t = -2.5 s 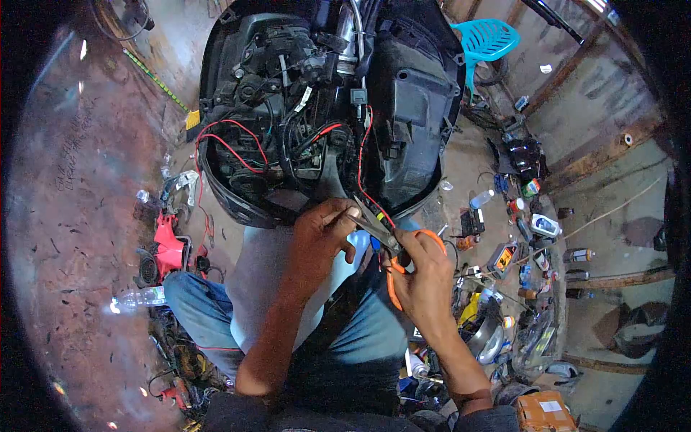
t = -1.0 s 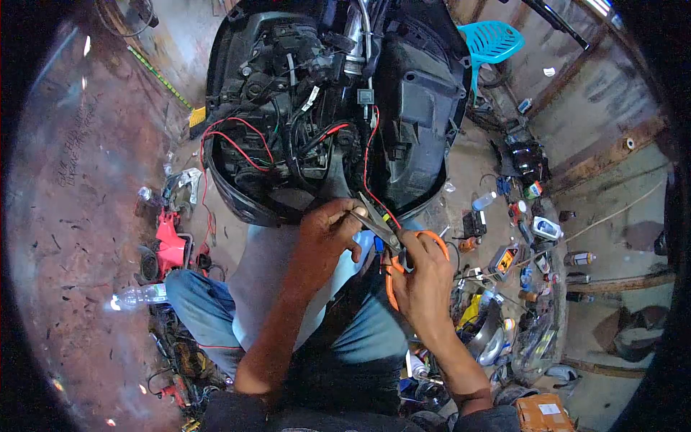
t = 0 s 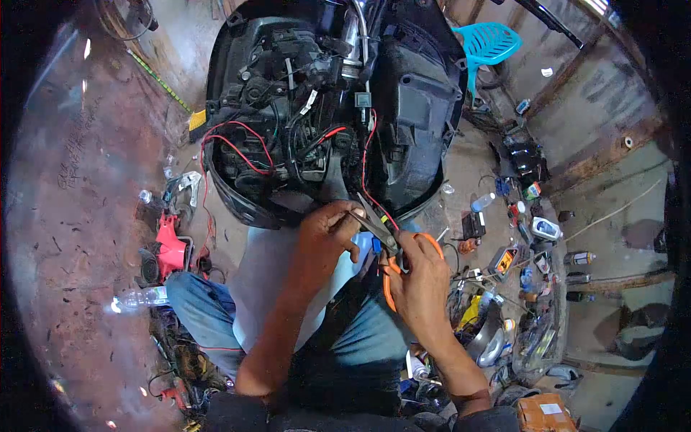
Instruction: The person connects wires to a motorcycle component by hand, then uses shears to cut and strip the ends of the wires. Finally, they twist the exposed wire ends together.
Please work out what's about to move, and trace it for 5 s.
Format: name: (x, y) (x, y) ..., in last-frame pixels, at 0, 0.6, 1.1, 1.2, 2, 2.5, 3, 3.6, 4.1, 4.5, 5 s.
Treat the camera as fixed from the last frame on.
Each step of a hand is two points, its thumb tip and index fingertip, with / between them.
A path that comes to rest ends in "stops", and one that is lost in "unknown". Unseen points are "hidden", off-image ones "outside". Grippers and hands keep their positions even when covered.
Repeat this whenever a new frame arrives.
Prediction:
orange-handled shears: (392, 246) (390, 244) (390, 245) (390, 245) (387, 244) (390, 243) (390, 244) (388, 246) (389, 254) (401, 255) (405, 254)
left hand: (362, 213)/(365, 216) (361, 214)/(367, 217) (361, 214)/(366, 216) (359, 214)/(366, 214) (360, 214)/(366, 216) (365, 225)/(363, 216) (366, 226)/(362, 220) (368, 223)/(365, 224) (370, 234)/(367, 221) (376, 235)/(371, 226) (360, 242)/(356, 236)
right hand: (385, 266)/(397, 238) (384, 266)/(398, 235) (383, 261)/(395, 242) (383, 261)/(396, 241) (379, 263)/(395, 240) (383, 260)/(396, 234) (383, 255)/(395, 237) (387, 258)/(395, 238) (375, 260)/(378, 246) (375, 251)/(381, 237) (378, 250)/(391, 244)

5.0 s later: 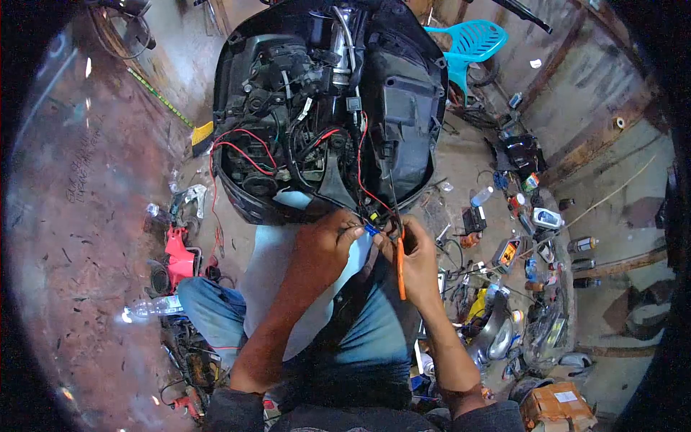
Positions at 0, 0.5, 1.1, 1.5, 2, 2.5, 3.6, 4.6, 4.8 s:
orange-handled shears: (401, 240) (417, 233) (411, 236) (408, 247) (440, 346) (425, 368) (405, 370) hidden hidden
black cable with blue connector: (371, 229) (386, 222) (382, 227) (372, 228) (340, 234) (333, 230) (333, 230) (348, 231) (349, 230)
left hand: (358, 231)/(355, 226) (333, 280)/(342, 275) (373, 222)/(371, 220) (361, 213)/(360, 216) (332, 216)/(333, 214) (326, 210)/(321, 206) (326, 216)/(317, 210) (336, 226)/(327, 218) (324, 251)/(313, 246)
right hand: (376, 238)/(388, 232) (391, 232)/(402, 227) (384, 237)/(394, 233) (387, 240)/(392, 232) (434, 348)/(441, 343) (424, 373)/(429, 366) (407, 372)/(411, 378) (405, 359)/(409, 357) (408, 359)/(411, 357)

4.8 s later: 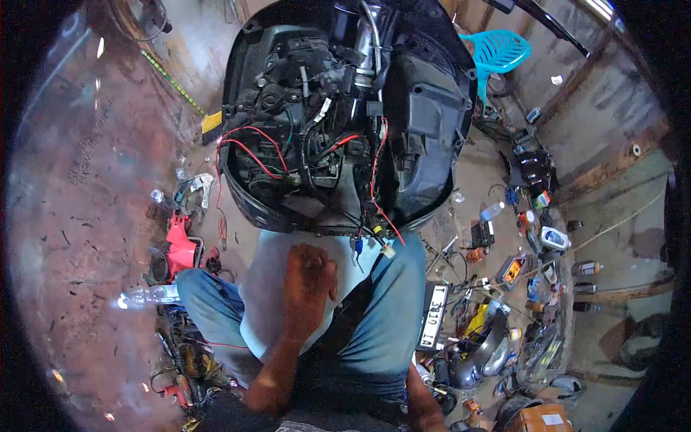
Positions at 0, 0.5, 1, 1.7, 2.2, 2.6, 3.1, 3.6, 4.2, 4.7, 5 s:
clear plastic bag of black tubing: hidden hidden (447, 345) (386, 318) (386, 322) (387, 319) (387, 321) (391, 320) (387, 309) (405, 323) (437, 342)
left hand: (332, 266)/(320, 259) (323, 312)/(314, 306) (393, 326)/(395, 311) (369, 308)/(374, 302) (368, 305)/(377, 302) (369, 304)/(377, 300) (370, 305)/(381, 306) (375, 302)/(383, 304) (365, 297)/(373, 296) (386, 310)/(392, 308) (404, 332)/(407, 325)
right hand: (402, 369)/(406, 367) (408, 368)/(411, 365) (441, 338)/(443, 333) (397, 328)/(398, 319) (402, 333)/(402, 319) (400, 333)/(400, 315) (398, 333)/(405, 323) (411, 326)/(417, 323) (428, 315)/(428, 306) (437, 321)/(428, 318) (444, 345)/(445, 345)

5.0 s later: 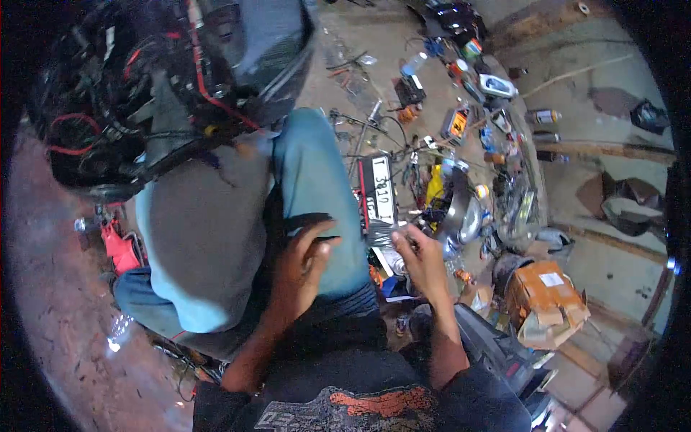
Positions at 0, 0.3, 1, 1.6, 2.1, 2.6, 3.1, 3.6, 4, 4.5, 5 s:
red and black wire: (201, 86) (201, 86) (201, 86) (201, 86) (201, 86) (201, 86) (199, 72) (184, 83) (189, 81) stops
black cable with blue connector: (211, 160) (211, 160) (211, 160) (211, 160) (211, 160) (211, 160) (212, 159) (186, 148) (198, 157) (207, 164) (202, 164)
clear plastic bag of black tubing: (384, 234) (385, 252) hidden hidden hidden hidden hidden hidden hidden hidden hidden
left hand: (327, 244)/(332, 229) (309, 228)/(318, 219) (308, 226)/(315, 222) (273, 218)/(289, 206) (235, 251)/(262, 228) (158, 229)/(189, 207) (204, 168)/(181, 173) (160, 159)/(158, 165) (175, 145)/(168, 156) (191, 143)/(185, 149) (182, 143)/(186, 144)
right hand: (395, 237)/(397, 234) (380, 257)/(384, 259) (364, 262)/(370, 259) (371, 168)/(362, 155) (239, 246)/(239, 223) (224, 153)/(231, 122) (226, 128)/(231, 108) (172, 152)/(180, 141) (183, 154)/(193, 148) (199, 158)/(210, 165) (195, 159)/(206, 164)

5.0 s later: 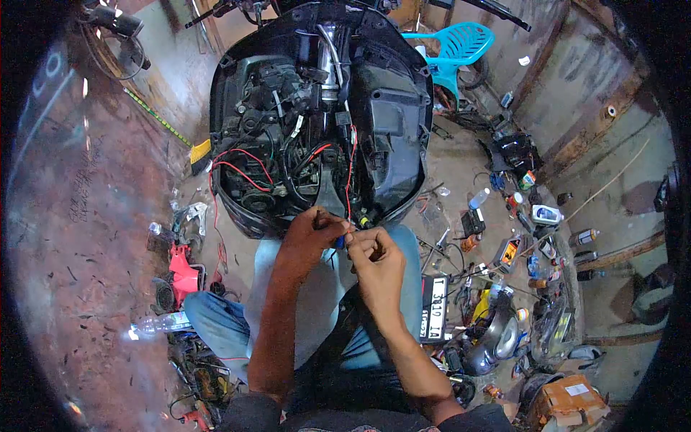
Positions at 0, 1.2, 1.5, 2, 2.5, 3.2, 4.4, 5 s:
orange-handled shears: hidden hidden hidden hidden (451, 338) (403, 380) (395, 238) (376, 223)
red and black wire: (348, 188) (347, 188) (350, 184) (355, 147) (345, 168) hidden (347, 150) (345, 152)
left hand: (344, 224)/(340, 225) (351, 227)/(331, 234) (348, 227)/(332, 227) (374, 183)/(368, 170) (355, 175)/(345, 179) (343, 171)/(340, 159) (359, 186)/(352, 175) (358, 189)/(355, 175)
right hand: (351, 237)/(354, 242) (361, 233)/(365, 226) (368, 224)/(375, 218) (382, 181)/(387, 171) (480, 198)/(482, 189) (413, 372)/(420, 386) (363, 247)/(394, 246) (355, 230)/(389, 227)

